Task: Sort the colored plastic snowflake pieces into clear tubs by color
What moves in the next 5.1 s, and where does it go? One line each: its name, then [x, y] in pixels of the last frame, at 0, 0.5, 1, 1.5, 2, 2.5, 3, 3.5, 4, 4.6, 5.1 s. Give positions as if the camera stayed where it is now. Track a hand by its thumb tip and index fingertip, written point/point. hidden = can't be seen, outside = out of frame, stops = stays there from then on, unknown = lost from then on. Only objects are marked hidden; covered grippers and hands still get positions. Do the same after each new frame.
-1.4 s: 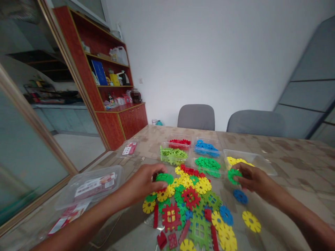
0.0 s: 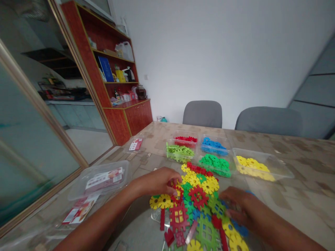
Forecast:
bunch of small red pieces: [199, 169] [199, 169] [203, 174] [207, 183] stops
left hand: [176, 196]/[180, 187] [193, 179]/[197, 168] [194, 179]/[199, 170] [194, 178]/[196, 172] [197, 179]/[199, 170] [192, 176]/[193, 172] [198, 185]/[195, 163] [197, 180]/[195, 163] [191, 177]/[191, 174] [196, 185]/[200, 180] [186, 223]/[192, 211]
right hand: [226, 210]/[218, 204] [209, 188]/[205, 176] [208, 183]/[201, 175] [221, 186]/[214, 183] [221, 196]/[214, 184] [198, 181]/[192, 173] [210, 184]/[203, 181] [234, 202]/[227, 195] [235, 186]/[226, 181] [222, 195]/[214, 193] [237, 230]/[227, 220]

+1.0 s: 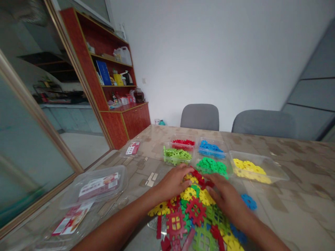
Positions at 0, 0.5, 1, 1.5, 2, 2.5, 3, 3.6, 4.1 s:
bunch of small red pieces: [199, 178] [202, 188] stops
left hand: [191, 184]/[196, 174] [191, 183]/[193, 176] [195, 183]/[196, 173] [189, 180]/[190, 176] [196, 189]/[193, 167] [194, 184]/[192, 167] [188, 181]/[188, 179] [192, 189]/[197, 184] [183, 230]/[189, 217]
right hand: [205, 187]/[198, 179] [217, 190]/[211, 187] [218, 201]/[211, 188] [195, 185]/[190, 177] [207, 188]/[200, 185] [231, 207]/[224, 198] [231, 190]/[223, 184] [218, 199]/[211, 197] [234, 235]/[225, 225]

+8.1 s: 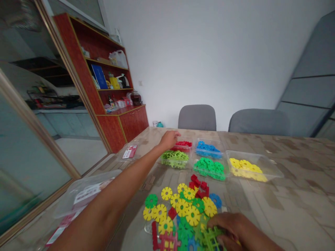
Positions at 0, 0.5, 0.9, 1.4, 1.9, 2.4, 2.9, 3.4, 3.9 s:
light green square lattice piece: hidden [216, 232] [222, 231] [229, 246] [222, 237] [214, 232] [213, 239] [212, 235] [221, 215]
light green lattice piece: hidden hidden hidden hidden hidden hidden outside [195, 248] [166, 149]
left hand: [180, 138]/[180, 135] [180, 143]/[178, 141] [183, 146]/[184, 147] outside/[181, 243] outside/[199, 247] outside outside outside [160, 154]/[168, 146]

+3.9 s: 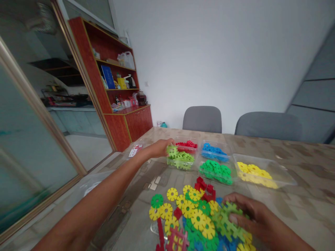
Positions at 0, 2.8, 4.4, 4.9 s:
left hand: [166, 155]/[174, 147] outside [184, 207]/[190, 213] [184, 219]/[185, 207]

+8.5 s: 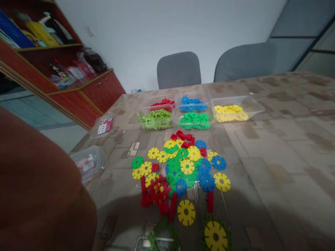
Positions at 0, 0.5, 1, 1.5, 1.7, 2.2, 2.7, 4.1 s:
bunch of small red pieces: [184, 139] [184, 139] [184, 139] [180, 142] [181, 142] [181, 143] [180, 143] [183, 147]

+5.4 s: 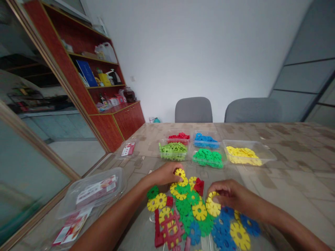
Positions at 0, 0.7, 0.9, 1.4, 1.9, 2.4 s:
bunch of yellow snowflake pieces: [180, 176] [178, 178] [178, 184] [175, 184] [186, 186] [196, 195]
bunch of yellow snowflake pieces: [213, 204] [213, 202] [213, 204] [214, 198] [213, 195] [213, 200]
left hand: [181, 179]/[182, 176] [178, 188]/[181, 179] [172, 193]/[183, 183] [169, 194]/[177, 182] [186, 203]/[191, 185] [199, 215]/[201, 192]
right hand: [210, 199]/[212, 205] [217, 201]/[210, 199] [221, 209]/[207, 200] [218, 205]/[210, 202] [210, 196]/[211, 199] [207, 198]/[206, 197]

